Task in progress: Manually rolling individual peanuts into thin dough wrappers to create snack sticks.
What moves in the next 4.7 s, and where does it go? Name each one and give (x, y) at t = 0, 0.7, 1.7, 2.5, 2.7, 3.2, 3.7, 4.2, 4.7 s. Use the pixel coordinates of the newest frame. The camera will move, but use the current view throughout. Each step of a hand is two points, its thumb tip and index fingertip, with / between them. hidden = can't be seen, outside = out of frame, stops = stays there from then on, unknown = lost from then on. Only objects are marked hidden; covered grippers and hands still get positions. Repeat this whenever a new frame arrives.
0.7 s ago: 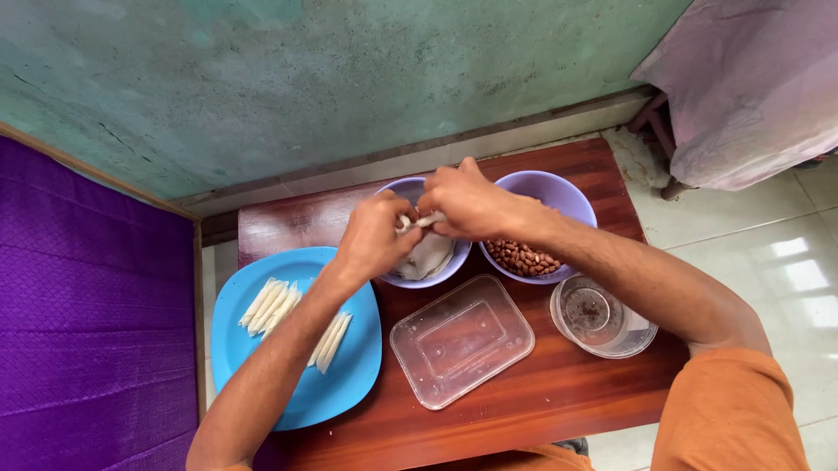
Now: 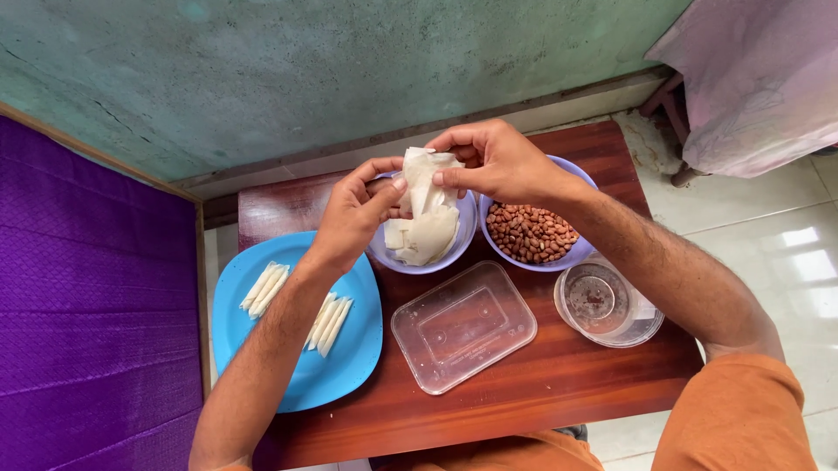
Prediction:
thin white dough wrapper: (427, 178) (429, 180) (401, 192) (443, 199) (451, 207) (448, 227) (463, 213) (475, 244) (461, 222)
left hand: (404, 185)/(409, 162) (423, 198)/(404, 165) (392, 180)/(395, 166) (427, 212)/(422, 203) (434, 224)/(428, 214) (447, 213)/(445, 209) (439, 227)/(437, 227) (462, 236)/(453, 225) (445, 225)/(448, 221)
right hand: (435, 182)/(424, 159) (437, 185)/(420, 150) (448, 199)/(426, 163) (449, 186)/(443, 178) (451, 188)/(445, 181) (456, 227)/(458, 221) (478, 195)/(472, 187) (463, 221)/(462, 218) (485, 224)/(473, 213)

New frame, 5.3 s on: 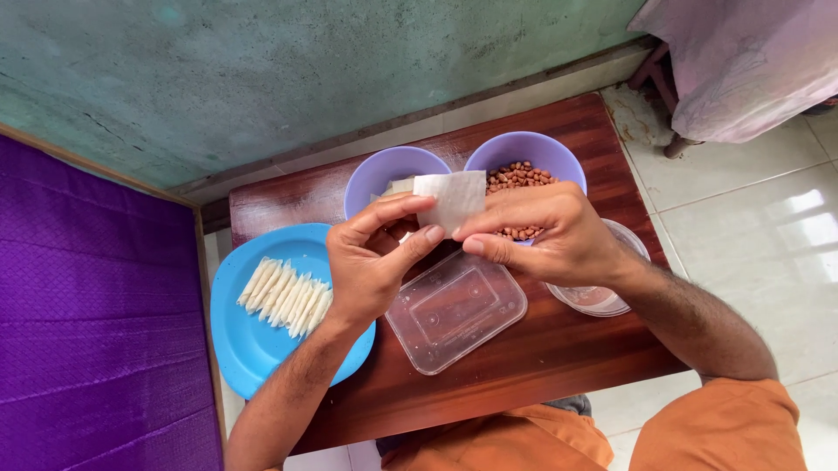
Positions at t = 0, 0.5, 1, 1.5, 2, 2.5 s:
thin white dough wrapper: (450, 201) (464, 208) (491, 187) (494, 190) (454, 251) (453, 231)
left hand: (440, 233)/(427, 201) (458, 249)/(438, 199) (488, 347)/(481, 277) (479, 375)/(487, 307) (456, 272)/(449, 208) (444, 268)/(434, 243)
right hand: (474, 248)/(461, 240) (483, 215)/(482, 161) (515, 199)/(507, 138) (521, 199)/(504, 144) (479, 263)/(467, 244) (515, 265)/(501, 240)

